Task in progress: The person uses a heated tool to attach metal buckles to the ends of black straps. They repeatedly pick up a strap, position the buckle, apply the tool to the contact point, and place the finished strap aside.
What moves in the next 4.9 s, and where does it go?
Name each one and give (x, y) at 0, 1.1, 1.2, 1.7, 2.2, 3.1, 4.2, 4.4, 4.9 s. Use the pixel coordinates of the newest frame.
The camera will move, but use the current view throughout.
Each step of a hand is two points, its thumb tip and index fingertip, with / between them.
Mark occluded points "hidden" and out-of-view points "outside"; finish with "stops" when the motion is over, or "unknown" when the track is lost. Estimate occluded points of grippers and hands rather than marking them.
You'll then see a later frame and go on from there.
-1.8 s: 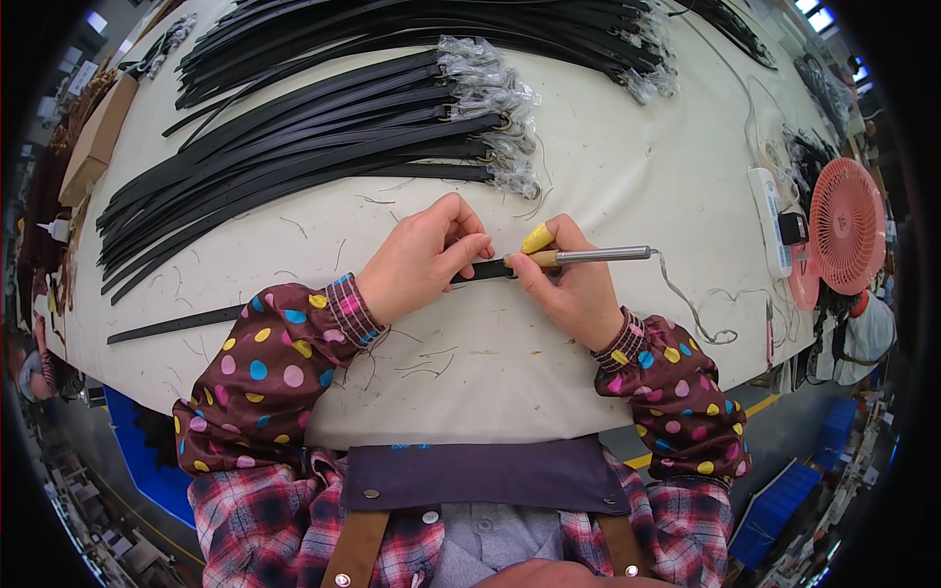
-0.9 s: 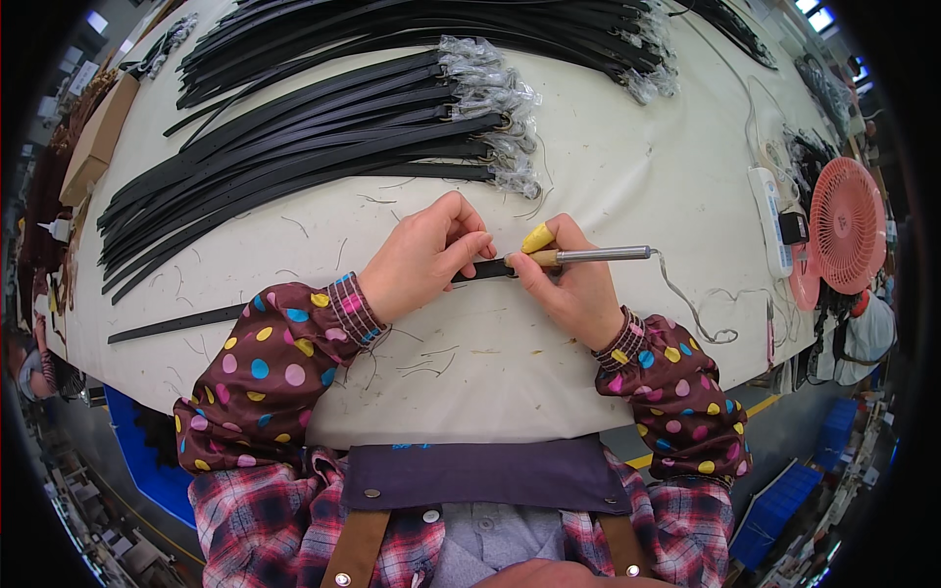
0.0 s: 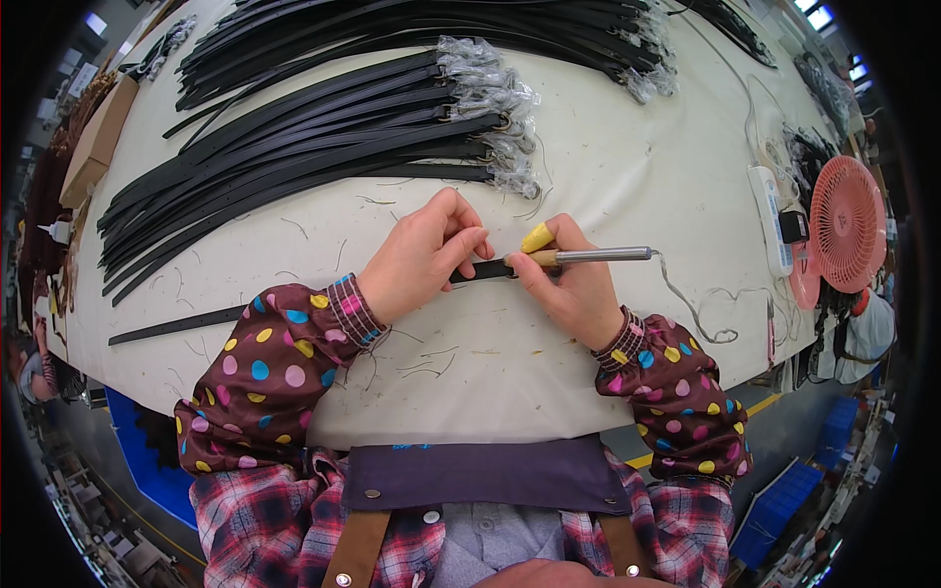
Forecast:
heated tool with metal barrel: (581, 256) (561, 287) (561, 290) (603, 273) (599, 260) (559, 277) (586, 248) stops
black strap with metal buckle: (478, 270) (472, 283) (479, 292) (413, 327) stops
black strap with metal buckle: (397, 169) (397, 169) (397, 169) (397, 169) (417, 200) (454, 256) (498, 263) (483, 265) (497, 262)
left hand: (482, 232)/(472, 235) (488, 270)/(478, 265) (486, 282)/(480, 276) (608, 509)/(661, 502) (455, 170)/(460, 146) (436, 269)/(429, 247) (480, 267)/(477, 251) (483, 273)/(482, 252) (485, 261)/(475, 258)
right hand: (513, 259)/(533, 250) (521, 279)/(526, 255) (521, 283)/(526, 262) (562, 248)/(568, 241) (564, 234)/(571, 226) (523, 276)/(530, 244) (523, 260)/(535, 246) stops

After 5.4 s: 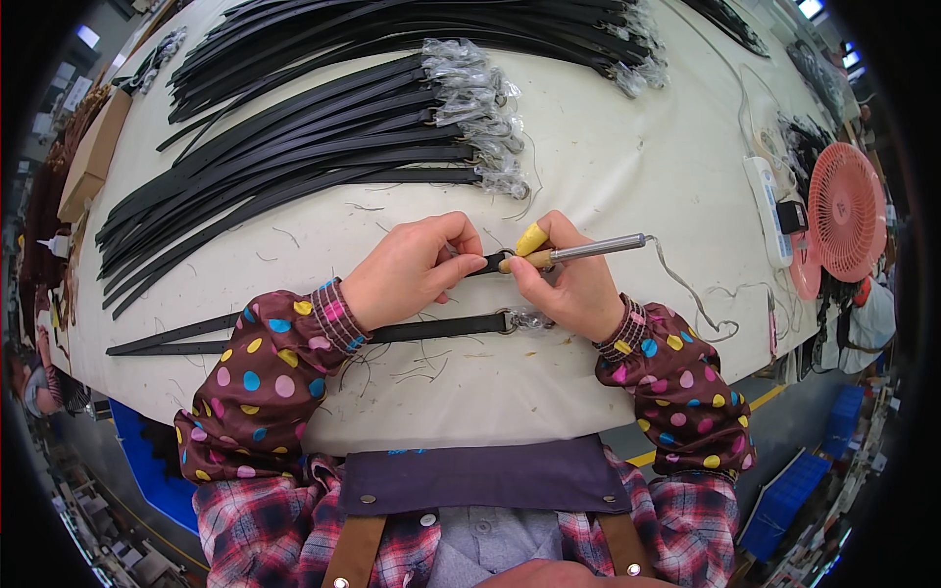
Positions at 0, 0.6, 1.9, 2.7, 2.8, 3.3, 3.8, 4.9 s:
heated tool with metal barrel: (573, 251) (571, 253) (589, 240) (574, 245) (573, 245) (584, 243) (589, 265) (571, 273)
black strap with metal buckle: (490, 263) (489, 264) (494, 265) (475, 266) (475, 266) (462, 267) (468, 281) (487, 278)
left hand: (479, 262)/(469, 259) (479, 261)/(469, 258) (487, 261)/(480, 246) (474, 237)/(467, 239) (474, 237)/(467, 239) (466, 271)/(451, 248) (461, 295)/(454, 274) (475, 275)/(468, 265)
right hand: (513, 265)/(527, 249) (513, 264)/(526, 251) (524, 246)/(540, 238) (510, 254)/(527, 243) (510, 255)/(527, 243) (520, 249)/(537, 237) (522, 271)/(538, 256) (505, 287)/(522, 270)

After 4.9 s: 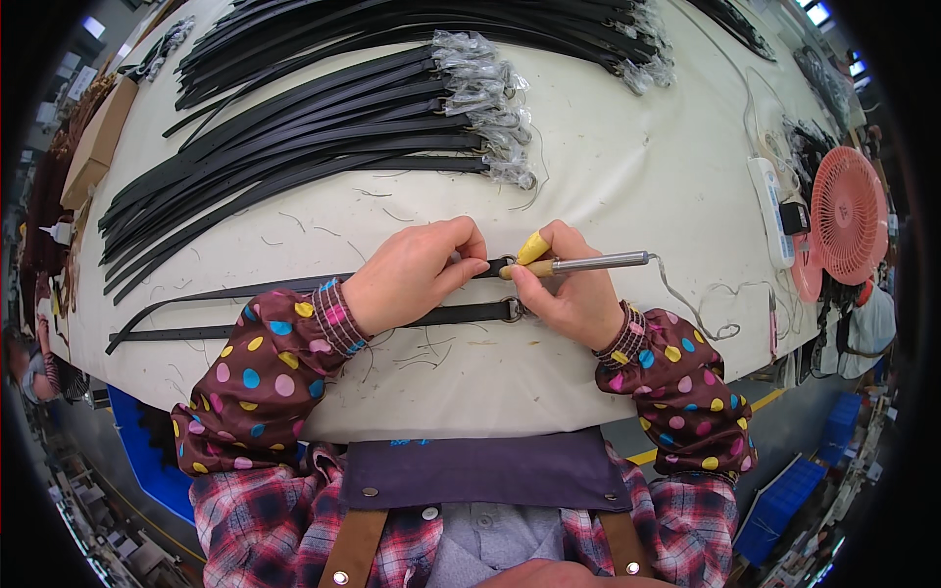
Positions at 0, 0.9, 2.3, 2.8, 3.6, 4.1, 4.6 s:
heated tool with metal barrel: (576, 265) (605, 248) (579, 254) (578, 254) (558, 282) (572, 260) (568, 262)
black strap with metal buckle: (493, 268) (508, 264) (483, 266) (483, 266) (465, 272) (457, 270) (471, 271)
left hand: (481, 264)/(474, 254) (499, 262)/(497, 243) (483, 232)/(472, 233) unknown
right hand: (510, 276)/(527, 260) (539, 248)/(555, 238) (518, 255)/(534, 246) (517, 257)/(533, 248) (522, 273)/(527, 252) (521, 250)/(528, 235) (522, 246)/(531, 234)

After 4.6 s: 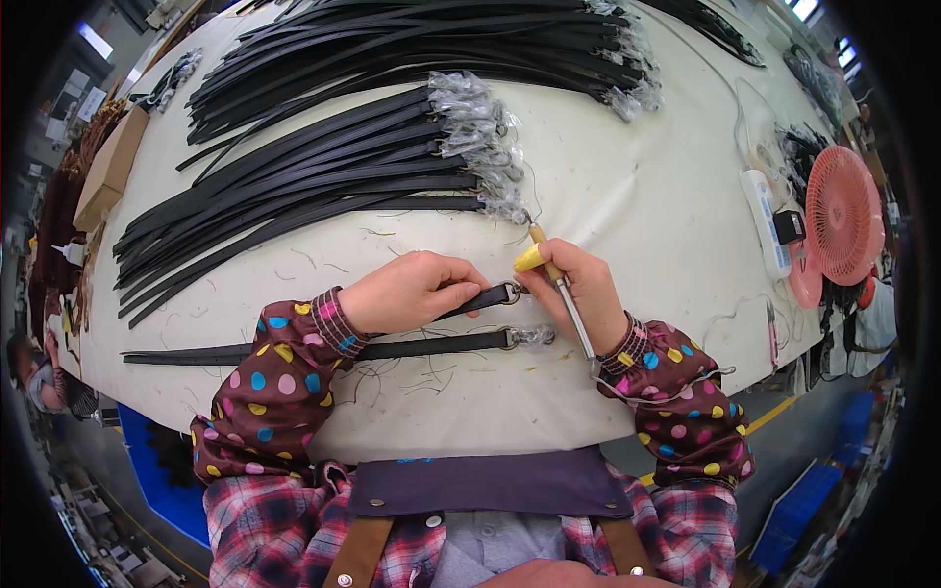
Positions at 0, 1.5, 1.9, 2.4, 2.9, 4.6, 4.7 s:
heated tool with metal barrel: (563, 290) (554, 299) (556, 296) (560, 291) (554, 296) (533, 233) (532, 234)
black strap with metal buckle: (473, 301) (486, 304) (484, 306) (479, 301) (480, 310) (405, 345) (405, 345)
left hand: (481, 291)/(484, 295) (486, 295)/(481, 295) (491, 295)/(475, 300) (477, 291)/(485, 296) (487, 300)/(483, 298) (354, 269)/(361, 252) (368, 262)/(373, 243)
right hand: (520, 276)/(528, 265) (517, 280)/(526, 273) (521, 277)/(524, 269) (517, 270)/(525, 258) (516, 276)/(522, 265) (504, 231)/(504, 202) (504, 231)/(504, 203)

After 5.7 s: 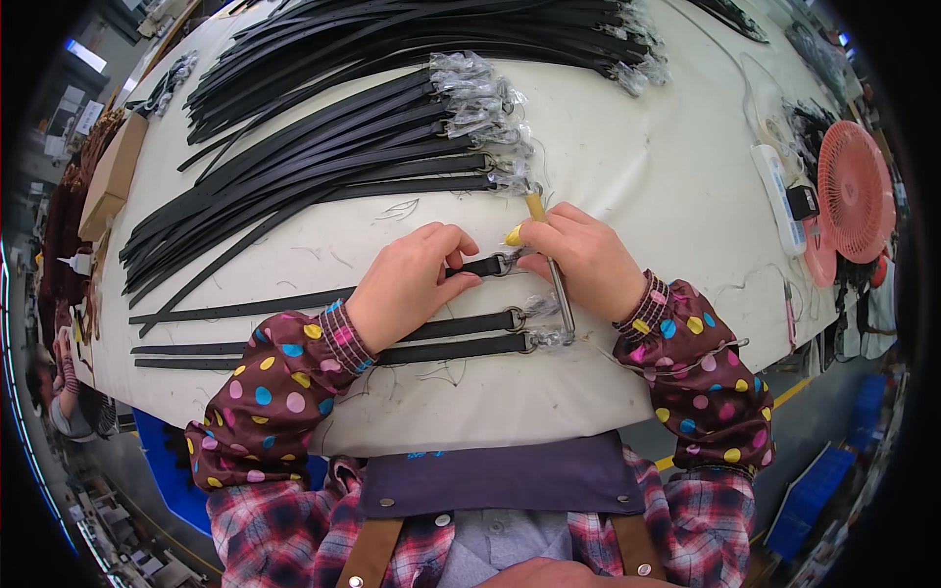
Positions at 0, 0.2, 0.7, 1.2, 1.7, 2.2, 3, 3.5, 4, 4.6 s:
heated tool with metal barrel: (554, 266) (562, 262) (572, 244) (571, 256) (574, 259) (572, 263) (570, 263) (583, 254) (572, 250) (569, 251)
black strap with metal buckle: (470, 269) (470, 269) (481, 270) (483, 269) (483, 270) (485, 270) (484, 270) (490, 270) (480, 271) (479, 271)
left hand: (470, 283)/(468, 253) (477, 281)/(477, 250) (477, 264)/(466, 261) unknown
right hand: (525, 266)/(519, 241) (535, 254)/(524, 230) (510, 267)/(513, 253) (511, 268)/(524, 252) (508, 274)/(526, 255) (506, 275)/(526, 256) (506, 274)/(527, 257) (515, 264)/(532, 248) (512, 259)/(526, 247) (508, 259)/(524, 247)

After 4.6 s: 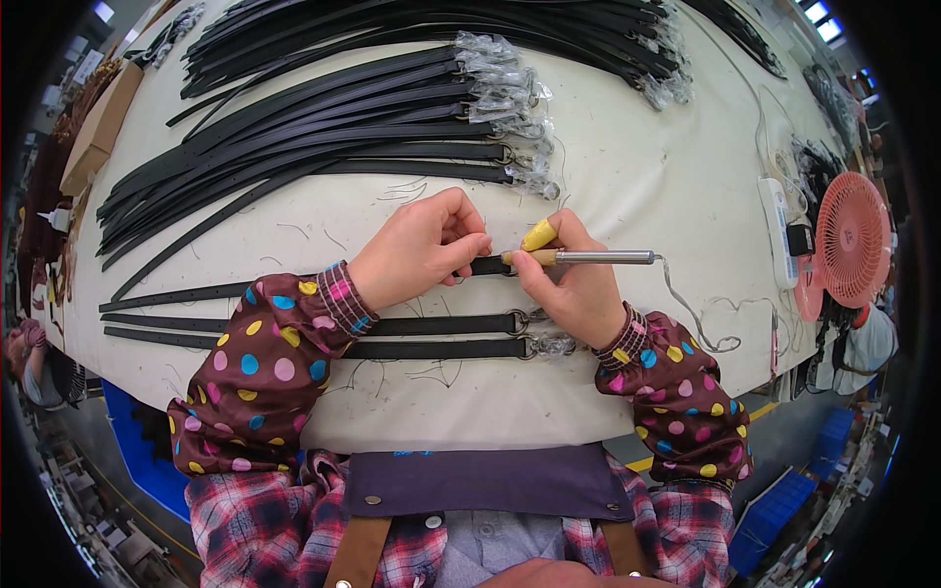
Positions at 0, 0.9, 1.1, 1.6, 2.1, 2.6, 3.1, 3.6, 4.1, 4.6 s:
heated tool with metal barrel: (579, 257) (604, 264) (596, 264) (583, 266) (580, 268) (580, 268) (600, 258) (608, 260) (586, 261) (582, 261)
black strap with metal buckle: (484, 266) (494, 269) (483, 269) (495, 268) (495, 268) (494, 269) (498, 268) (509, 268) (487, 268) (487, 267)
left hand: (485, 242)/(473, 240) (475, 284)/(468, 265) (477, 288)/(472, 265) (483, 269)/(474, 259) (485, 267)/(474, 258) (486, 263)/(474, 252) (495, 251)/(484, 243) (498, 261)/(486, 248) (488, 241)/(475, 241) (486, 238)/(474, 242)
right hand: (516, 258)/(534, 247) (534, 260)/(553, 248) (526, 265)/(545, 250) (514, 274)/(536, 256) (512, 273)/(534, 258) (514, 271)/(533, 258) (531, 257)/(549, 245) (537, 253)/(557, 241) (521, 261)/(537, 250) (519, 260)/(535, 250)

